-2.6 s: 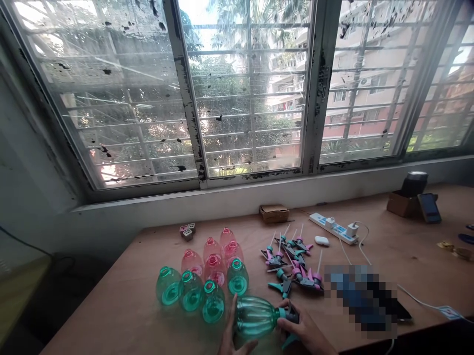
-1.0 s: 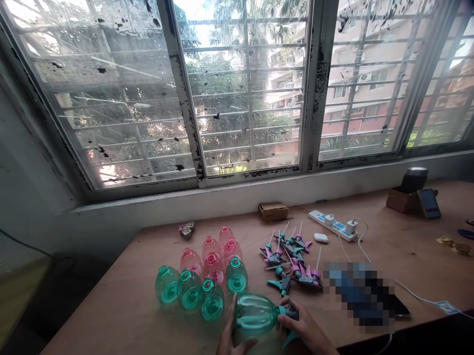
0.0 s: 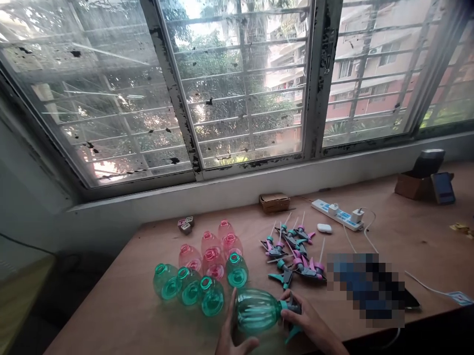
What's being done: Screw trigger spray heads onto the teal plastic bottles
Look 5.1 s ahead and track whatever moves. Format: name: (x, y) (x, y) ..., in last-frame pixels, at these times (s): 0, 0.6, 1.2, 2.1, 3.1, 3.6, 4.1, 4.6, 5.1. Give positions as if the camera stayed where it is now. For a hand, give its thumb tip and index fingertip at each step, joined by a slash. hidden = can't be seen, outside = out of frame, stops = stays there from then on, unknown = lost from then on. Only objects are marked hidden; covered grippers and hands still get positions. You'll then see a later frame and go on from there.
teal plastic bottle: (258, 311) (253, 317) (258, 237) (257, 211) stops
teal and gray trigger spray head: (293, 310) (288, 306) (276, 215) (257, 197) stops
teal plastic bottle: (211, 296) (211, 296) (211, 296) (211, 296) (211, 297) (239, 322) (228, 313) (247, 309) (255, 315)
teal and gray trigger spray head: (284, 276) (284, 276) (284, 276) (284, 276) (284, 305) (307, 298) (298, 305) (289, 303) (293, 311)
left hand: (252, 341)/(237, 291) (253, 342)/(236, 295) (250, 324)/(237, 292) (242, 316)/(246, 305) (218, 307)/(196, 299) (220, 325)/(218, 300) (207, 310)/(216, 297) (238, 319)/(227, 291) (251, 344)/(236, 289)
right hand: (281, 312)/(283, 307) (275, 301)/(277, 304) (273, 212)/(271, 215) (261, 215)/(269, 204) (281, 315)/(281, 287) (310, 291)/(304, 277) (297, 293)/(290, 280) (283, 302)/(281, 293) (282, 314)/(281, 303)

